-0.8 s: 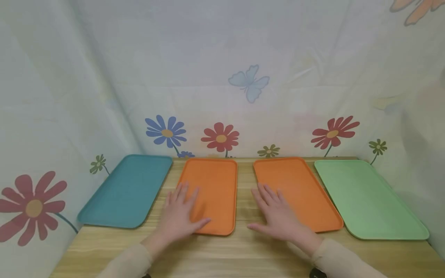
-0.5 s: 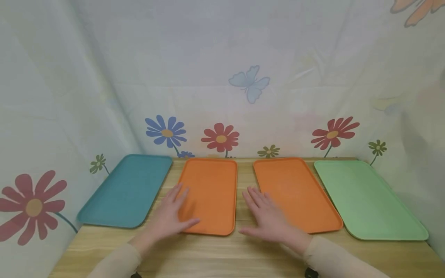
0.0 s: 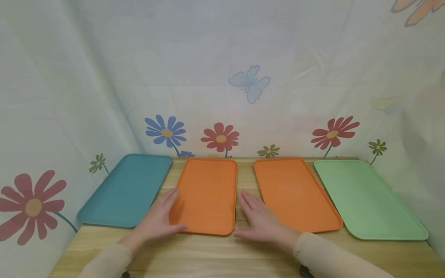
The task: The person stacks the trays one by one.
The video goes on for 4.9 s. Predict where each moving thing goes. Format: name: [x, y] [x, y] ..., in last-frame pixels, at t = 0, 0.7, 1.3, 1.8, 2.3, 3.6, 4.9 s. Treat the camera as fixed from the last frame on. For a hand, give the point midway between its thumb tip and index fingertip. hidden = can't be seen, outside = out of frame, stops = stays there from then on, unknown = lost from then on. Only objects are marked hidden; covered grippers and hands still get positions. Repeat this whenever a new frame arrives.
orange tray: [206, 195] [206, 195] [205, 195] [210, 195] [214, 196] [220, 196] [220, 196]
left hand: [180, 205] [174, 208] [174, 210] [179, 213] [184, 214] [191, 213] [218, 197]
right hand: [232, 211] [227, 214] [228, 214] [233, 214] [239, 214] [246, 213] [268, 196]

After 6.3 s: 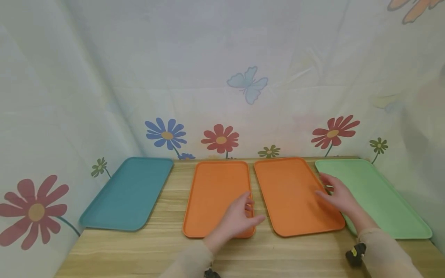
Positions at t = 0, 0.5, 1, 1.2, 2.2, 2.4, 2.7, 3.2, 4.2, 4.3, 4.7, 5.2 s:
orange tray: [296, 195] [296, 195] [296, 194] [296, 195] [293, 195] [293, 194] [294, 194] [294, 193] [294, 193] [294, 193] [292, 192] [288, 189]
left hand: [253, 202] [258, 204] [263, 208] [265, 209] [263, 209] [264, 210] [264, 209] [263, 209] [261, 207] [260, 207] [257, 205] [251, 203]
right hand: [311, 181] [312, 184] [310, 186] [310, 187] [307, 191] [308, 191] [309, 190] [311, 189] [314, 189] [314, 189] [314, 188] [311, 186]

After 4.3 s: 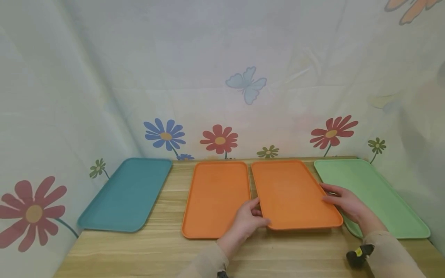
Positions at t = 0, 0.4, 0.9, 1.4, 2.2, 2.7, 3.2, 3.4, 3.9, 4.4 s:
orange tray: [293, 193] [291, 192] [286, 190] [274, 190] [250, 190] [237, 192] [227, 194] [223, 194] stops
left hand: [259, 207] [256, 206] [250, 203] [236, 205] [213, 205] [199, 208] [189, 210] [186, 210] stops
right hand: [313, 189] [313, 188] [309, 186] [299, 187] [277, 188] [263, 189] [253, 191] [250, 192] [248, 193] [246, 194]

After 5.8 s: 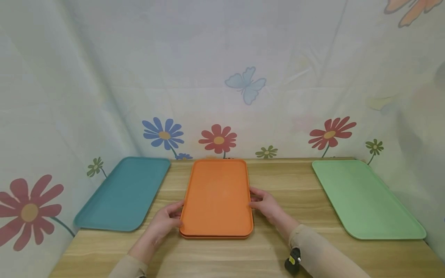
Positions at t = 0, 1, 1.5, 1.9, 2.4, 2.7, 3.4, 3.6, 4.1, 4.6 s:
left hand: [181, 211] [180, 208] [183, 200] [196, 197] [211, 195] [221, 195] [235, 197] [239, 197] [248, 200] [261, 203]
right hand: [243, 195] [247, 194] [265, 189] [281, 186] [300, 183] [313, 185] [322, 190] [323, 191] [324, 200] [323, 202]

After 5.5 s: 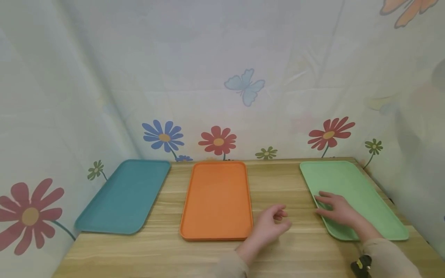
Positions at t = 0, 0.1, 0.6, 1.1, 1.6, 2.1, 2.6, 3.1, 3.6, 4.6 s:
light green tray: [348, 198] [346, 198] [338, 199] stops
left hand: [282, 213] [284, 214] [286, 213] [291, 212] [296, 212] [299, 212] [301, 210] [305, 212] [308, 216] [308, 218]
right hand: [308, 203] [305, 203] [297, 203] [299, 198] [321, 192] [340, 193] [354, 191] [363, 194] [364, 198] [363, 202]

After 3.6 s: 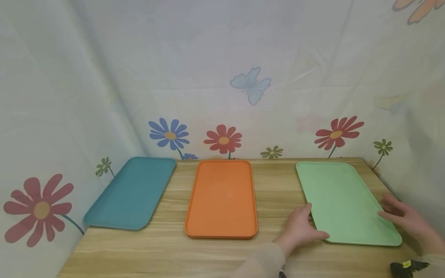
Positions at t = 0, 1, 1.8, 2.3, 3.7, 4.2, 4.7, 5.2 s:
light green tray: [343, 202] [343, 201] [343, 202] [343, 202] [343, 204] [338, 198] [325, 191] [311, 187]
left hand: [313, 216] [313, 219] [313, 220] [311, 217] [308, 217] [299, 211] [285, 205] [272, 200]
right hand: [371, 199] [371, 204] [370, 206] [370, 205] [370, 204] [368, 201] [354, 196] [341, 192]

